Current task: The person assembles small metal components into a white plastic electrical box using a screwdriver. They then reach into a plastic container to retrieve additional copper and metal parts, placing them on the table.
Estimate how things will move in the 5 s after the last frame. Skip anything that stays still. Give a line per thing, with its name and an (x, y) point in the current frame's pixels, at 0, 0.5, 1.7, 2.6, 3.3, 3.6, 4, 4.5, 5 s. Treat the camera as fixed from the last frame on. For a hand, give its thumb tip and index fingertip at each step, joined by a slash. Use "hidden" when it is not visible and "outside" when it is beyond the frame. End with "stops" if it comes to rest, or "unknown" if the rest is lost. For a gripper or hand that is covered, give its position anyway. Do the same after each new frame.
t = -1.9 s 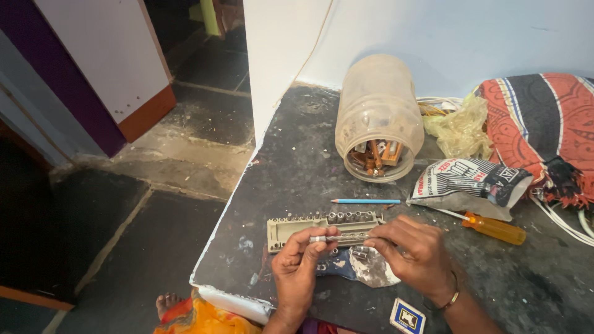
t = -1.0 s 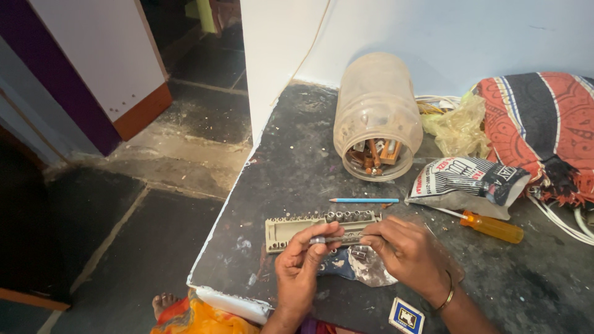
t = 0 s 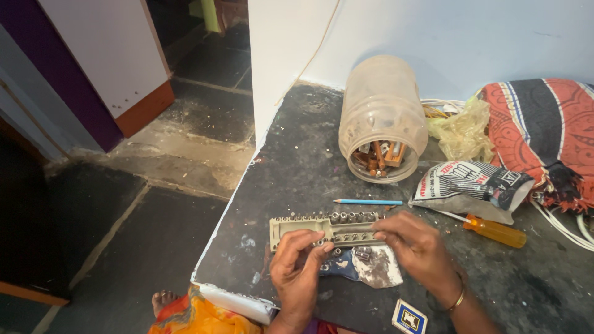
long metal drill bit: (371, 232) (366, 238) (364, 240) (363, 238) (415, 203) (401, 212) (384, 205) stops
small steel socket: (320, 243) (320, 242) (310, 239) (312, 240) (311, 240) (323, 227) (378, 216) (378, 220) (370, 234)
left hand: (327, 248)/(322, 236) (329, 249)/(323, 231) (309, 238)/(316, 231) (320, 243)/(318, 233) (315, 244)/(310, 235) (320, 231)/(320, 221) (371, 217)/(378, 172) (371, 210)/(373, 169) (326, 181)/(323, 182)
right hand: (378, 236)/(375, 225) (374, 241)/(371, 229) (370, 243)/(371, 235) (363, 253)/(373, 233) (420, 210)/(413, 200) (415, 220)/(406, 211) (390, 219)/(382, 200) (383, 224)/(377, 216) (375, 239)/(369, 228)

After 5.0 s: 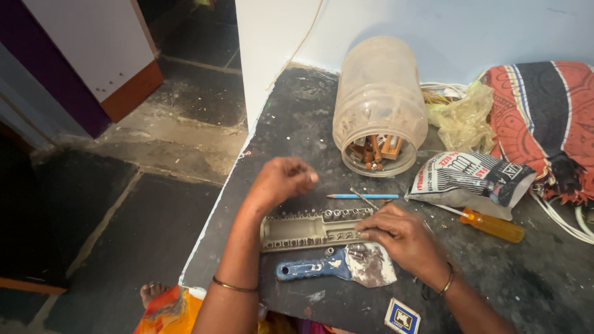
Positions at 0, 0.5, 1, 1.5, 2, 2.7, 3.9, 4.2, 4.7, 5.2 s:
left hand: (315, 176)/(312, 175) (311, 206)/(307, 203) (312, 209)/(310, 206) (312, 209)/(310, 206) (316, 214)/(313, 207) (316, 217)/(315, 205) (322, 210)/(320, 199) (322, 205)/(320, 190) (322, 205)/(321, 189) (322, 210)/(322, 202)
right hand: (365, 236)/(359, 225) (367, 236)/(361, 228) (369, 237)/(361, 231) (365, 237)/(358, 227) (365, 234)/(361, 227) (366, 236)/(360, 224) (380, 229)/(376, 219) (365, 243)/(364, 233) (360, 269)/(356, 256) (366, 236)/(362, 225)

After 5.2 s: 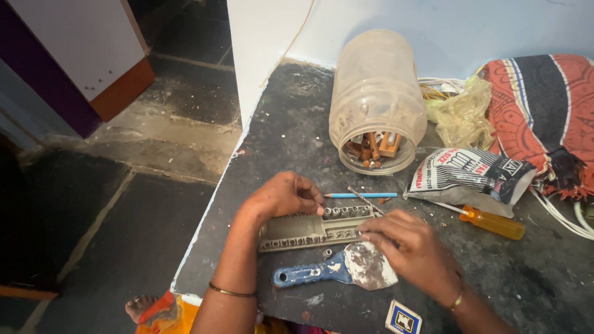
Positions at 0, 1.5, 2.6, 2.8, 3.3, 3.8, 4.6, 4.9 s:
small steel socket: hidden hidden hidden hidden (357, 251) (362, 242) (344, 234) hidden
right hand: (365, 239)/(362, 228) (359, 239)/(349, 228) (368, 255)/(363, 248) (365, 260)/(361, 253) (360, 262)/(342, 244) (367, 241)/(358, 234) (354, 244)/(345, 234) (347, 246)/(341, 237)

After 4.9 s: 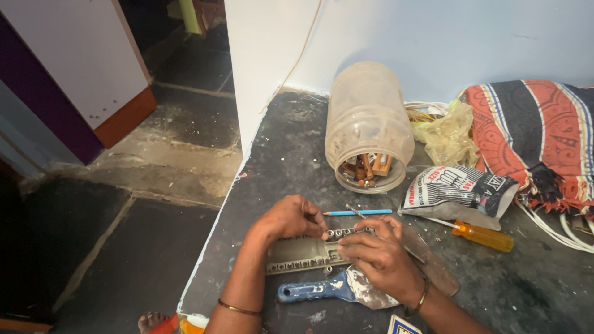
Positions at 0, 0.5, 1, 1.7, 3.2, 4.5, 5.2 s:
small steel socket: (329, 270) (329, 270) (329, 270) (329, 270) (337, 251) hidden hidden
right hand: (347, 261)/(340, 253) (357, 264)/(342, 255) (355, 266)/(341, 254) (365, 243)/(357, 232) (354, 254)/(343, 246) (354, 248)/(338, 234) (360, 262)/(346, 255)

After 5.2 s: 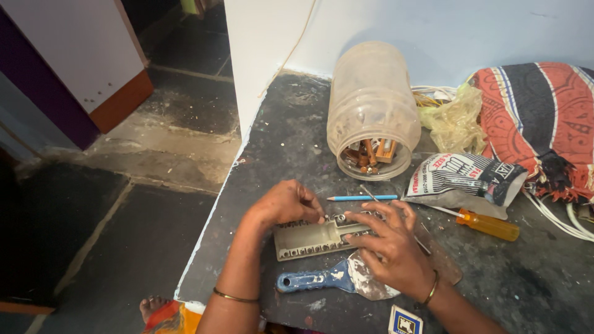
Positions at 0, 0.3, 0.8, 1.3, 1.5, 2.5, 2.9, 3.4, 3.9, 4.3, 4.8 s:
blue-handled putty knife: (339, 277) (339, 277) (326, 278) (348, 275) stops
right hand: (363, 252)/(348, 244) (396, 209)/(384, 198) (334, 299)/(318, 269) (343, 278)/(338, 256) (356, 245)/(350, 233) (349, 260)/(345, 253) (349, 264)/(344, 255) (351, 262)/(346, 253) (350, 246)/(342, 235) (340, 246)/(336, 238) (340, 243)/(337, 238)

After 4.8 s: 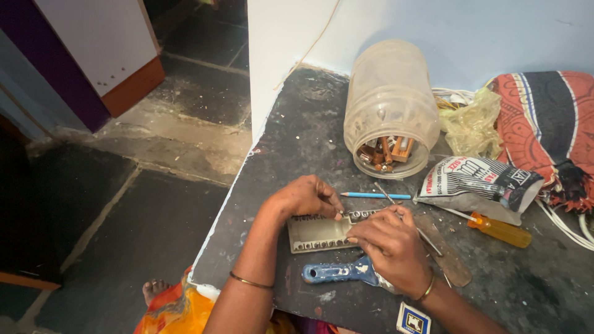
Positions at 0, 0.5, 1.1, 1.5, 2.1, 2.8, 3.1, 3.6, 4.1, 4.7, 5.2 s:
right hand: (355, 240)/(352, 236) (353, 262)/(349, 255) (355, 253)/(352, 246) (344, 247)/(345, 240) (345, 245)/(349, 238) (347, 254)/(346, 249) (345, 258)/(344, 254) (349, 252)/(347, 247) (340, 248)/(338, 240) (345, 248)/(342, 242) (337, 259)/(334, 253)

